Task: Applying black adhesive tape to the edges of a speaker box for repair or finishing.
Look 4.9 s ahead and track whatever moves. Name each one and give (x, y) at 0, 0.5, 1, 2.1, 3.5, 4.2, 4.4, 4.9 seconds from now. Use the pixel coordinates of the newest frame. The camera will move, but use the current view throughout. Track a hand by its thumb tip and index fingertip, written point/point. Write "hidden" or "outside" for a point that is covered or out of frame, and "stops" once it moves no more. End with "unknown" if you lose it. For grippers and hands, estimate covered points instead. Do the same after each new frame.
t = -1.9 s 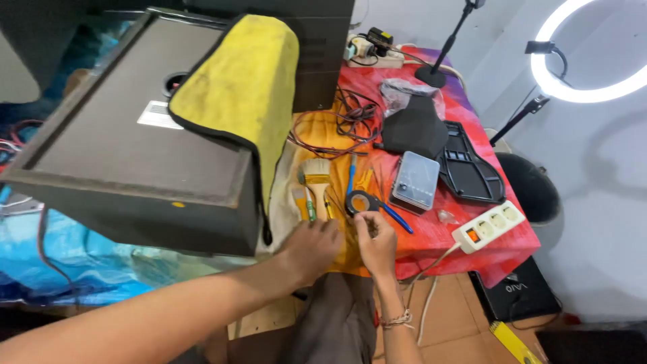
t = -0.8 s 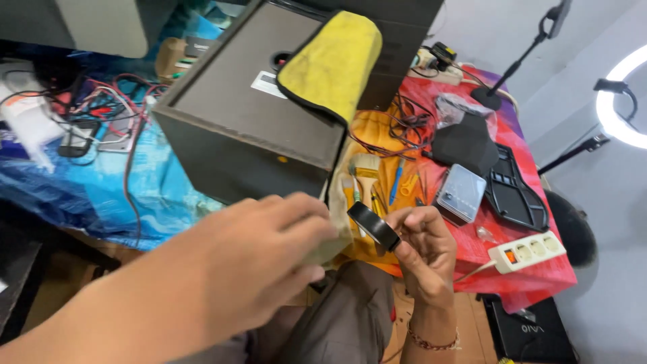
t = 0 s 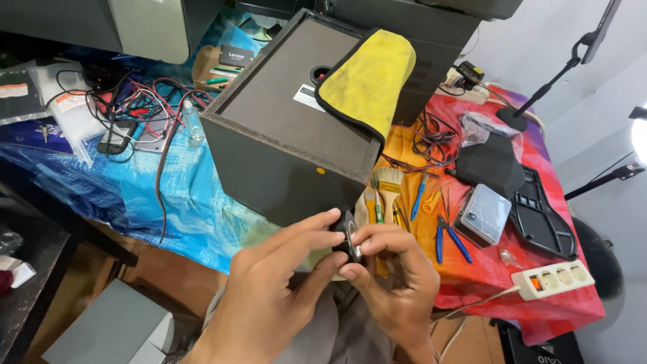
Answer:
black tape roll: (347, 239) (334, 245) (361, 252) (409, 241) (406, 153) (401, 144) (399, 145) (394, 141)
left hand: (339, 258)/(339, 240) (314, 240)/(318, 236) (339, 220)/(344, 228) (363, 211)/(363, 212) (361, 201)/(358, 201) stops
right hand: (345, 267)/(366, 252) (314, 277)/(339, 243) (345, 273)/(374, 279) (395, 261)/(398, 249) (403, 138)/(409, 130) (407, 121)/(404, 124) (402, 120)/(399, 112) (398, 118)/(393, 113)

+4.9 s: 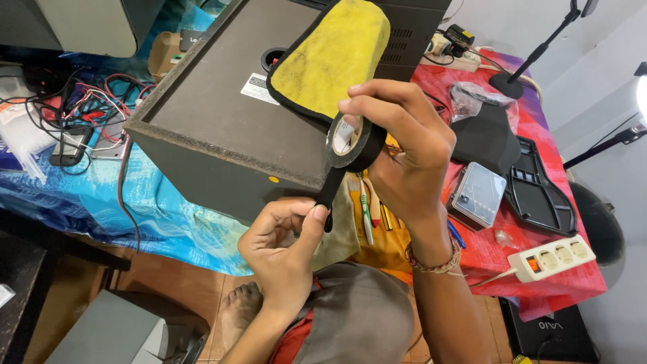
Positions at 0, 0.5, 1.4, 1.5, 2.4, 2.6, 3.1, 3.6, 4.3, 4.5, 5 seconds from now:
black tape roll: (355, 138) (361, 129) (436, 281) (440, 292) (459, 281) (481, 275) (441, 274) (441, 286) (435, 287) (435, 278) (431, 270)
left hand: (319, 210)/(316, 213) (322, 205)/(317, 209) (389, 218)/(400, 225) (410, 216)/(416, 216) (418, 224)/(414, 229) (407, 208)/(393, 197) (422, 280)/(411, 254) (412, 274)/(422, 264) (411, 274)/(418, 256) (425, 291)/(422, 248) (429, 288)/(424, 237)
right hand: (355, 109)/(345, 106) (367, 108)/(360, 107) (439, 305)/(462, 272) (468, 267)/(457, 266) (446, 271)/(454, 257) (460, 267)/(468, 255) (430, 265)/(441, 255) (426, 275)/(439, 268) (422, 279)/(435, 272) (431, 282)/(438, 264) (428, 276)/(435, 260)

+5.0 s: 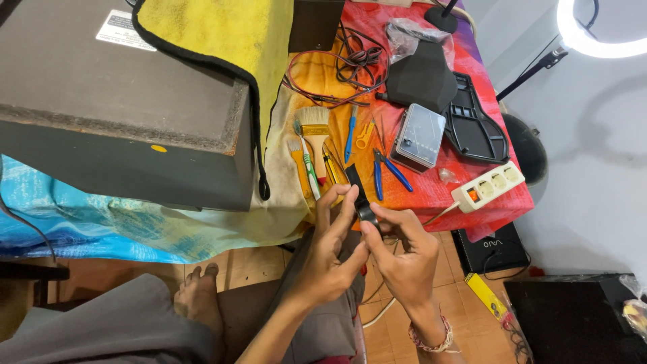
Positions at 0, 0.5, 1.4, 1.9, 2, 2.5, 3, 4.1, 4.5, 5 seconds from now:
black tape roll: (368, 218) (361, 193) (350, 214) (340, 219) (339, 220) (333, 216) (335, 220) (338, 233) (344, 239) (333, 251)
blue-handled cutting pliers: (386, 170) (386, 170) (397, 212) (380, 238) (386, 236) (385, 206) (378, 204) (381, 215) (384, 218) (395, 210)
left hand: (367, 237)/(356, 186) (369, 212)/(352, 163) (353, 234)/(350, 173) (339, 238)/(337, 175) (338, 240)/(336, 176) (333, 238)/(328, 171) (332, 239)/(327, 174) (339, 253)/(340, 179) (343, 262)/(347, 187) (328, 269)/(341, 197)
right hand: (366, 225)/(372, 207) (418, 191)/(396, 176) (412, 237)/(376, 194) (375, 255)/(371, 228) (374, 250)/(375, 228) (393, 220)/(365, 195) (385, 218)/(360, 203) (388, 228)/(375, 222) (382, 227)/(380, 226) (400, 223)/(376, 197)

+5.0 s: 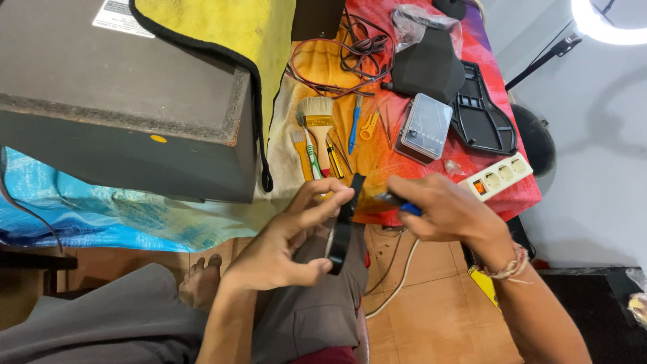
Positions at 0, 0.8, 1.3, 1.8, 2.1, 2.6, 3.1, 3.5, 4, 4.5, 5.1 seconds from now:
black tape roll: (339, 247) (346, 245) (348, 245) (351, 247) (352, 248) (350, 252) (360, 242) (363, 232) (370, 242) (370, 234) (366, 154)
blue-handled cutting pliers: (401, 204) (392, 227) (391, 227) (391, 229) (388, 227) (412, 190) (392, 170) stops
cut strip of black tape: hidden hidden hidden hidden hidden (363, 174) (374, 163) (378, 154) (392, 166) (397, 164) (416, 157)
left hand: (333, 264)/(347, 192) (333, 263)/(359, 193) (334, 265)/(363, 196) (339, 268)/(367, 198) (339, 269)/(367, 198) (337, 273)/(358, 189) (354, 253)/(369, 179) (353, 233)/(369, 167) (359, 242)/(381, 178) (370, 241)/(388, 180) (372, 162)/(383, 145)
right hand: (407, 218)/(382, 192) (396, 241)/(390, 234) (395, 240)/(394, 234) (392, 240)/(387, 234) (389, 240)/(390, 231) (410, 202)/(416, 191) (383, 175)/(392, 171) (394, 162)/(390, 152) (407, 172)/(404, 161) (403, 168)/(405, 170) (422, 161)/(424, 160)

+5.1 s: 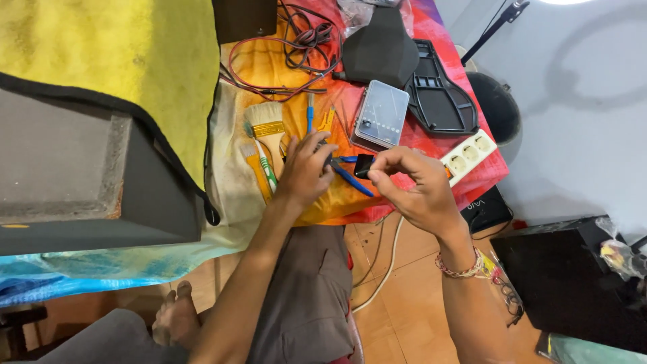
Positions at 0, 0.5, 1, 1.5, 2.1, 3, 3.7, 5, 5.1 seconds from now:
black tape roll: (323, 157) (310, 158) stops
cut strip of black tape: (364, 167) (362, 198) (344, 197) (300, 203) (177, 231) (82, 229) (74, 223) (90, 216) (91, 214)
left hand: (328, 168)/(337, 148) (361, 194)/(365, 187) (318, 192)/(322, 193) (268, 205)/(268, 207) (106, 286)/(78, 267) (84, 263)/(73, 252) (102, 248)/(109, 243) (107, 246)/(111, 242) (109, 243)/(111, 239)
right hand: (370, 170)/(373, 169) (371, 198)/(372, 200) (364, 193)/(357, 201) (318, 213)/(321, 209) (207, 220)/(219, 212) (77, 238)/(74, 215) (54, 239)/(17, 227) (87, 241)/(46, 209) (87, 239)/(41, 208)

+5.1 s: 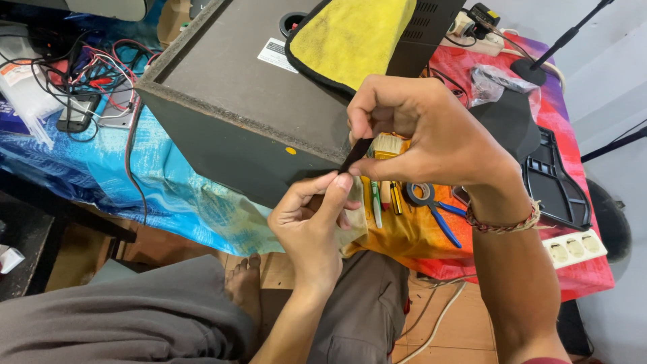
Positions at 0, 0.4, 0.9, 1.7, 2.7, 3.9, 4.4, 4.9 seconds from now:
left hand: (341, 180)/(339, 179) (342, 176)/(338, 179) (347, 184)/(329, 190) (350, 167)/(343, 168) (353, 162)/(344, 164) (357, 183)/(347, 164) (334, 168)/(345, 150) (347, 166)/(354, 134)
right hand: (352, 169)/(361, 139) (351, 167)/(359, 136) (351, 150)/(361, 130) (352, 135)/(379, 117) (354, 136)/(384, 124) (356, 123)/(380, 129) (361, 147)/(350, 165) (377, 145)/(367, 151)

